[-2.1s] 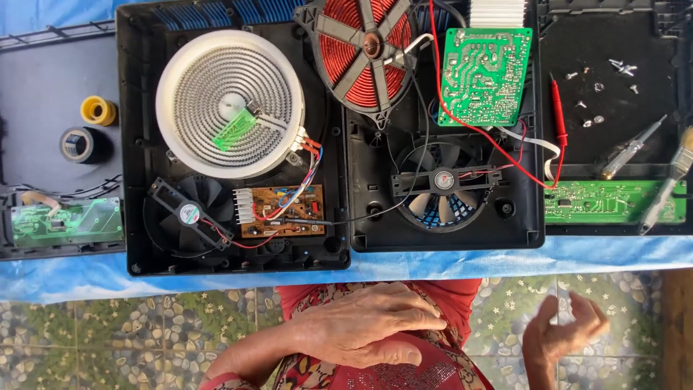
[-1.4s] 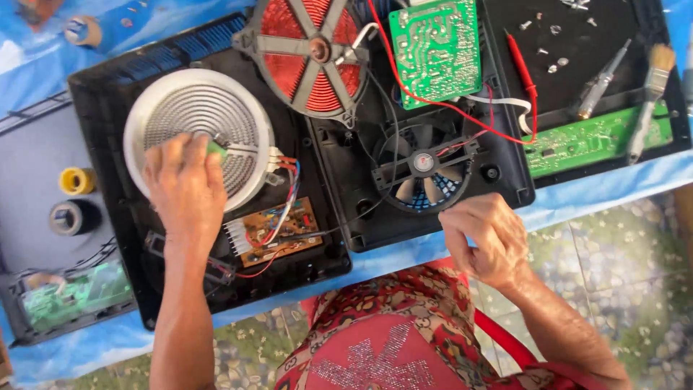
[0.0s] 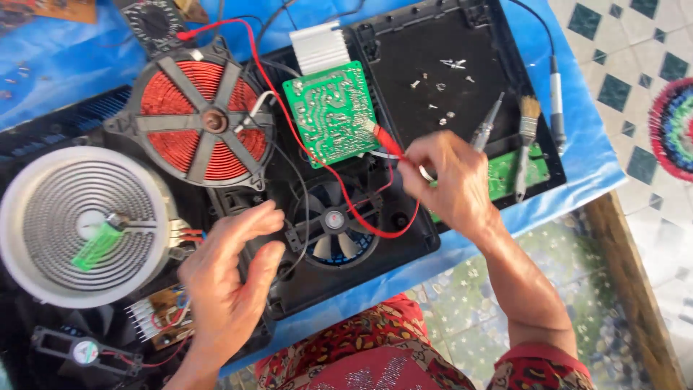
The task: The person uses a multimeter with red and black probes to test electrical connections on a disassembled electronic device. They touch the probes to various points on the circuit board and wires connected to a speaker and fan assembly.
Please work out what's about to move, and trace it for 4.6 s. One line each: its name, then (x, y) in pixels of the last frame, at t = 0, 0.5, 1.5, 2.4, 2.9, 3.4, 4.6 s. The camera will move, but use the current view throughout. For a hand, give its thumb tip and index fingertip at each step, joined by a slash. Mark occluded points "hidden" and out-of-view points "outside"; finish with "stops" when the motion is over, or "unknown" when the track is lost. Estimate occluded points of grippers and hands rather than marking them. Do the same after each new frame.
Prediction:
red multimeter probe: (390, 144) (297, 237) (280, 257) (274, 268) (275, 271) (280, 266) (275, 276)
left hand: (274, 241)/(269, 206) (273, 248)/(278, 234) (249, 267)/(253, 259) (242, 274)/(248, 268) (245, 280)/(248, 275) (243, 278)/(246, 269) (240, 276)/(247, 266)
right hand: (405, 158)/(414, 165) (311, 233)/(322, 225) (293, 255)/(288, 248) (293, 262)/(285, 269) (290, 265)/(287, 277) (292, 263)/(288, 258) (282, 277)/(284, 271)

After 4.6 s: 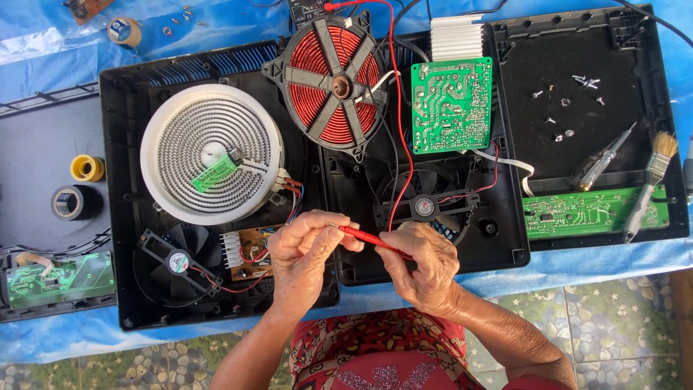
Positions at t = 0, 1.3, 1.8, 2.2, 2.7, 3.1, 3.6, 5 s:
red multimeter probe: (371, 239) (356, 245) (348, 238) (351, 234) (361, 237) (348, 236) (340, 228) (379, 252)
left hand: (344, 229)/(350, 222) (314, 241)/(324, 230) (311, 236)/(319, 225) (330, 233)/(326, 221) (347, 237)/(340, 225) (331, 229)/(323, 216) (317, 219)/(309, 207) (356, 251)/(348, 232)
right hand: (377, 243)/(382, 237) (368, 262)/(382, 239) (378, 252)/(383, 240) (387, 250)/(383, 249) (387, 249)/(390, 254) (385, 256)/(380, 261) (389, 253)/(389, 249) (383, 262)/(391, 254)

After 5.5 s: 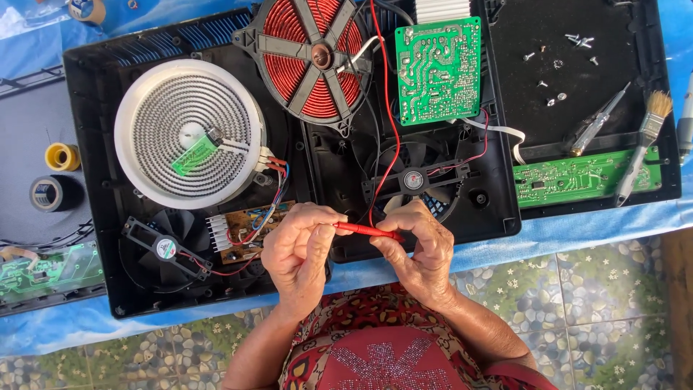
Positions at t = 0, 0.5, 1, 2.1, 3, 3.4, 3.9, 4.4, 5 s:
red multimeter probe: (366, 230) (368, 228) (368, 226) (402, 245) (502, 32) (477, 56) (463, 56) (475, 59) (310, 139)
black multimeter probe: hidden hidden hidden hidden (275, 246) (275, 246) (275, 246) (281, 237) (194, 211)
left hand: (330, 224)/(340, 220) (334, 218)/(341, 220) (330, 218)/(340, 216) (378, 252)/(378, 241) (221, 112)/(214, 91) (222, 202)/(210, 184) (247, 253)/(237, 244) (273, 242)/(264, 240) (212, 207)/(210, 201)
right hand: (371, 236)/(378, 230) (377, 231)/(378, 228) (376, 226)/(375, 226) (407, 262)/(396, 204) (493, 23)/(492, 31) (466, 54)/(469, 51) (457, 50)/(462, 48) (470, 53)/(473, 52) (295, 144)/(297, 143)

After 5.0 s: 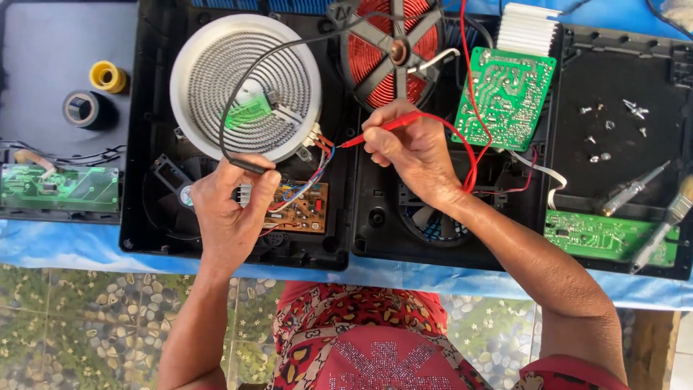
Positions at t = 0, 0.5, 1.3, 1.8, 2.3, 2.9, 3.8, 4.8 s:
red multimeter probe: (381, 129) (359, 123) stops
black multimeter probe: (250, 167) (234, 185) (232, 189) (226, 188) (226, 182) stops
left hand: (271, 168)/(271, 161) (245, 184)/(244, 179) (244, 187)/(244, 183) (238, 185)/(238, 178) (239, 180)/(236, 173) stops
right hand: (366, 130)/(366, 130) (346, 124)/(347, 122) stops

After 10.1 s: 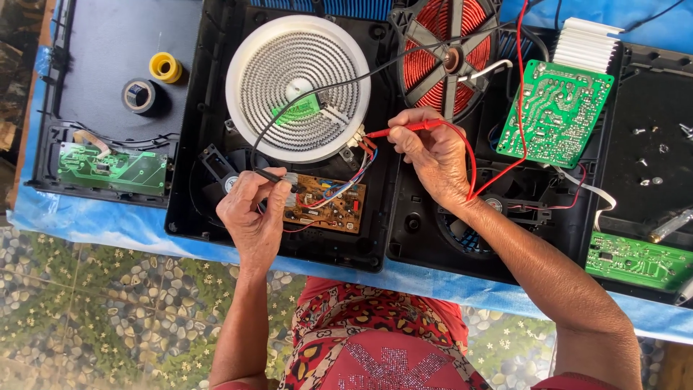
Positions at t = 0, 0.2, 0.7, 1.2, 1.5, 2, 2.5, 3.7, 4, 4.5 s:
black multimeter probe: (272, 178) (273, 177) (272, 177) (270, 178) (268, 178) (273, 182) (272, 181) (263, 179) (276, 179) (284, 184)
left hand: (284, 179)/(282, 170) (284, 178)/(284, 169) (284, 177)/(284, 168) (283, 177)/(282, 172) (282, 177)/(278, 170) (290, 181)/(284, 180) (287, 177)/(282, 181) (274, 176)/(272, 167) (287, 178)/(286, 168) (297, 184)/(297, 175)

